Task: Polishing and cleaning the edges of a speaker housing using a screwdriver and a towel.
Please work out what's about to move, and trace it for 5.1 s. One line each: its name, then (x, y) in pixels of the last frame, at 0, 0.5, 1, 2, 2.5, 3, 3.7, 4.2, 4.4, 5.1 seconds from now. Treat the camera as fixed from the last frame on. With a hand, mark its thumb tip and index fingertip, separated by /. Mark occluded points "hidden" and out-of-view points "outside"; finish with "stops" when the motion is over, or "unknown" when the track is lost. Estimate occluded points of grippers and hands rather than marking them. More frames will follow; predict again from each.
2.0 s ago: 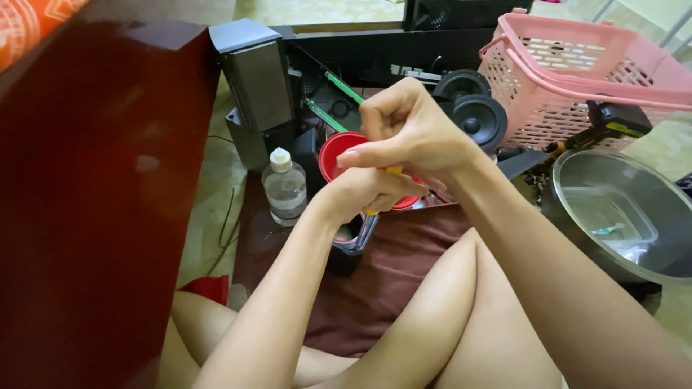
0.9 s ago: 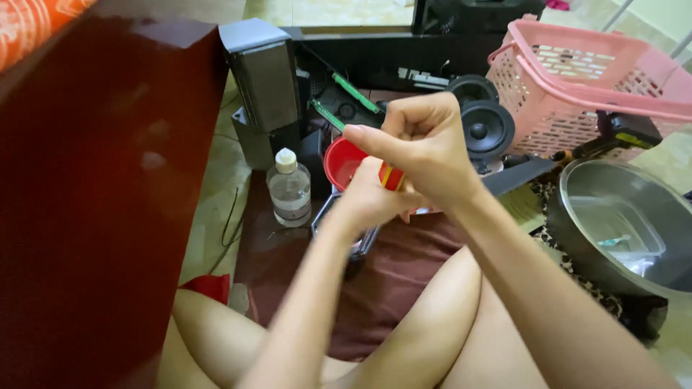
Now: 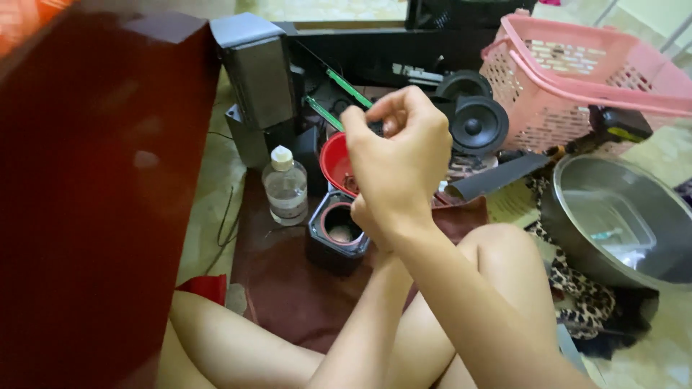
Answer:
yellow and red screwdriver: (386, 178) (384, 183) (382, 182) (375, 193) (380, 202) (367, 223) (368, 228) (371, 223) (365, 224) (372, 219)
left hand: (408, 174)/(401, 166) (410, 184)/(402, 192) (405, 185)/(403, 189) (426, 199)/(420, 205) (411, 218)/(409, 190) (379, 247)/(381, 217) (370, 249)/(384, 217) (386, 237)/(374, 206) (372, 246)/(379, 207) (390, 241)/(391, 211)
right hand: (357, 112)/(372, 129) (328, 151)/(366, 164) (353, 123)/(372, 142) (338, 151)/(359, 165) (369, 173)/(401, 176) (352, 214)/(362, 206) (380, 227)/(362, 218) (361, 198)/(381, 187) (375, 221)/(355, 208) (371, 209)/(380, 193)

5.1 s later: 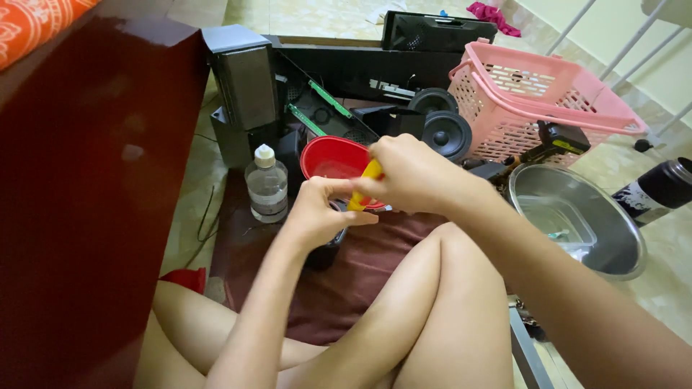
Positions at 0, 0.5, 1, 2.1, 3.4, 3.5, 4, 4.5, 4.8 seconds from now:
yellow and red screwdriver: (358, 200) (352, 198) (441, 176) (394, 249) (397, 236) (393, 231) (372, 221) (421, 204) (415, 197)
black octagonal speaker housing: (322, 244) (322, 244) (322, 244) (340, 206) (293, 201) (279, 200) (324, 212) (336, 218) (335, 219)
left hand: (373, 221)/(375, 194) (367, 221)/(368, 194) (304, 244)/(293, 186) (343, 259)/(330, 187) (298, 245)/(267, 177) (287, 244)/(253, 179) (329, 260)/(303, 195) (349, 261)/(316, 198) (350, 260)/(316, 199)
right hand: (358, 188)/(366, 175) (351, 202)/(341, 181) (452, 155)/(462, 163) (400, 232)/(409, 241) (410, 222)/(415, 231) (406, 219)/(413, 229) (375, 214)/(386, 213) (442, 182)/(449, 199) (425, 166)/(436, 174)

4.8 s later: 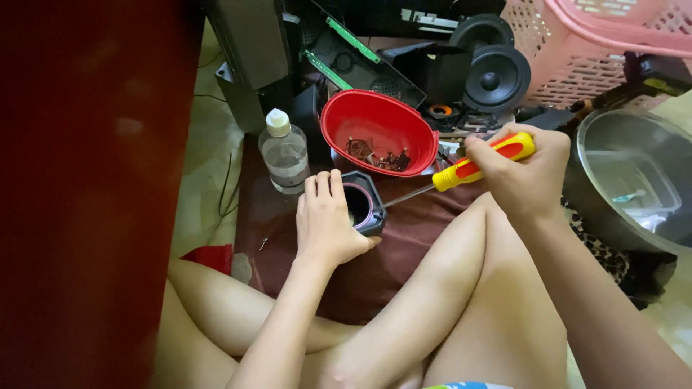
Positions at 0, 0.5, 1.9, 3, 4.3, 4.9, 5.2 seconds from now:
yellow and red screwdriver: (454, 176) (418, 173) (410, 184) (398, 191) (406, 188) (406, 184) (401, 184)
black octagonal speaker housing: (355, 205) (352, 205) (317, 290) stops
left hand: (373, 242)/(335, 173) (368, 240)/(331, 172) (416, 206)/(418, 181) (417, 212)/(420, 178) (416, 207)/(421, 182) (419, 194)/(404, 169) (412, 192)/(398, 174)
right hand: (468, 137)/(482, 148) (411, 140)/(430, 146) (388, 160)/(412, 158) (396, 192)/(395, 178) (408, 199)/(398, 187) (393, 155)/(436, 162) (392, 147)/(422, 152)

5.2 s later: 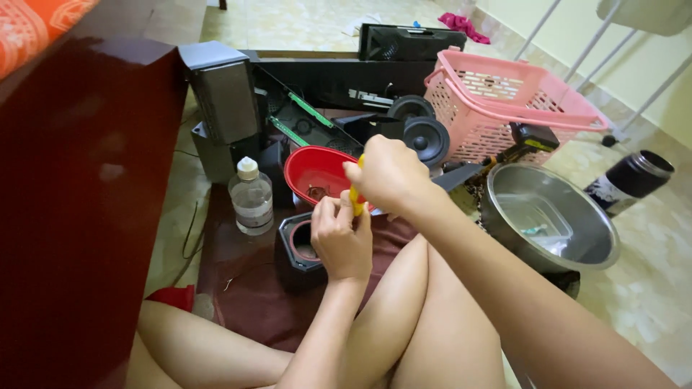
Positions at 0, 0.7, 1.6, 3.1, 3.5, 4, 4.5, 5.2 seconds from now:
left hand: (366, 207)/(354, 192) (366, 211)/(368, 184) (379, 218)/(375, 197) (378, 208)/(378, 182) (384, 205)/(372, 187) (373, 218)/(368, 191) (380, 221)/(374, 188) (371, 218)/(365, 191)
right hand: (348, 168)/(371, 173) (360, 190)/(352, 176) (362, 193)/(368, 190) (373, 189)/(361, 181) (354, 179)/(377, 178) (354, 170)/(375, 172) (355, 181)/(376, 172) (354, 171)/(369, 164)

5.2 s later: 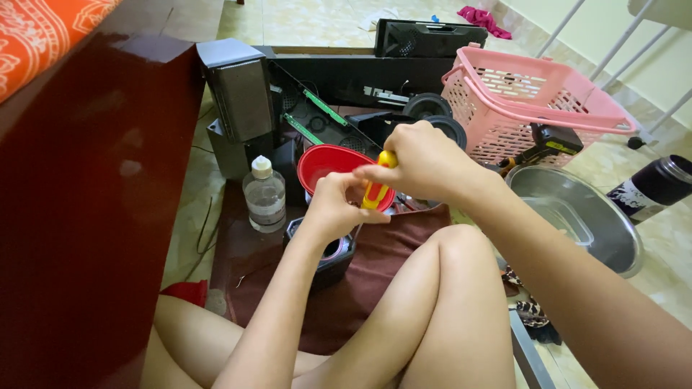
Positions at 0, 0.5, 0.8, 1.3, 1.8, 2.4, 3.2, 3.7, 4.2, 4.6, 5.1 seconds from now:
yellow and red screwdriver: (372, 199) (372, 201) (375, 201) (369, 198) (364, 201) (390, 180) (407, 232) (386, 231) (380, 227) (370, 240) (369, 244)
black octagonal speaker housing: (321, 251) (321, 251) (321, 251) (321, 251) (321, 251) (321, 251) (336, 210) (336, 208) (323, 207) (318, 207) (316, 198)
left hand: (382, 221)/(376, 193) (384, 223)/(384, 193) (385, 220)/(381, 191) (386, 219)/(382, 190) (373, 219)/(372, 192) (355, 207)/(339, 179) (335, 256)/(320, 200) (341, 257)/(322, 198) (326, 253)/(307, 195) (326, 257)/(302, 196) (341, 249)/(298, 178)
right hand: (367, 173)/(382, 166) (370, 190)/(367, 181) (363, 172)/(384, 165) (360, 174)/(372, 169) (350, 178)/(360, 170) (379, 161)/(397, 160) (414, 224)/(421, 229) (395, 230)/(395, 225) (385, 230)/(389, 218) (377, 251)/(378, 236) (380, 262)/(381, 245)

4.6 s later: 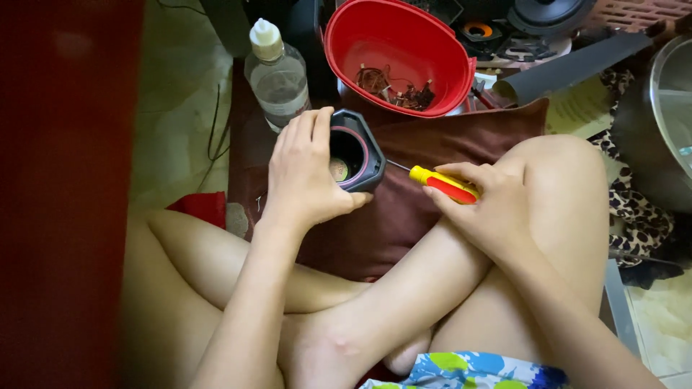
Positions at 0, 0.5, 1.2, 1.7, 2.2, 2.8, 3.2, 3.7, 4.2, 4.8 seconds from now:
yellow and red screwdriver: (425, 177) (423, 178) (418, 176) (417, 175) (417, 175) (417, 173) (422, 171) (490, 135) (442, 184) (432, 175)
black octagonal speaker housing: (346, 153) (344, 153) (333, 155) (331, 155) (332, 155) (334, 152) (345, 152) (344, 157) (296, 154) (299, 169)
left hand: (361, 199)/(330, 111) (383, 199)/(322, 84) (359, 199)/(301, 119) (360, 203)/(296, 122) (361, 203)/(298, 123) (356, 199)/(303, 111) (356, 183)/(332, 101) (363, 185)/(332, 117) (315, 173)/(283, 100) (326, 179)/(312, 109)
right hand: (433, 194)/(437, 172) (434, 205)/(439, 181) (426, 193)/(428, 181) (427, 192)/(431, 181) (425, 192)/(429, 182) (423, 191)/(427, 179) (428, 188)/(439, 165) (504, 144)/(499, 140) (457, 187)/(449, 182) (440, 176)/(452, 188)

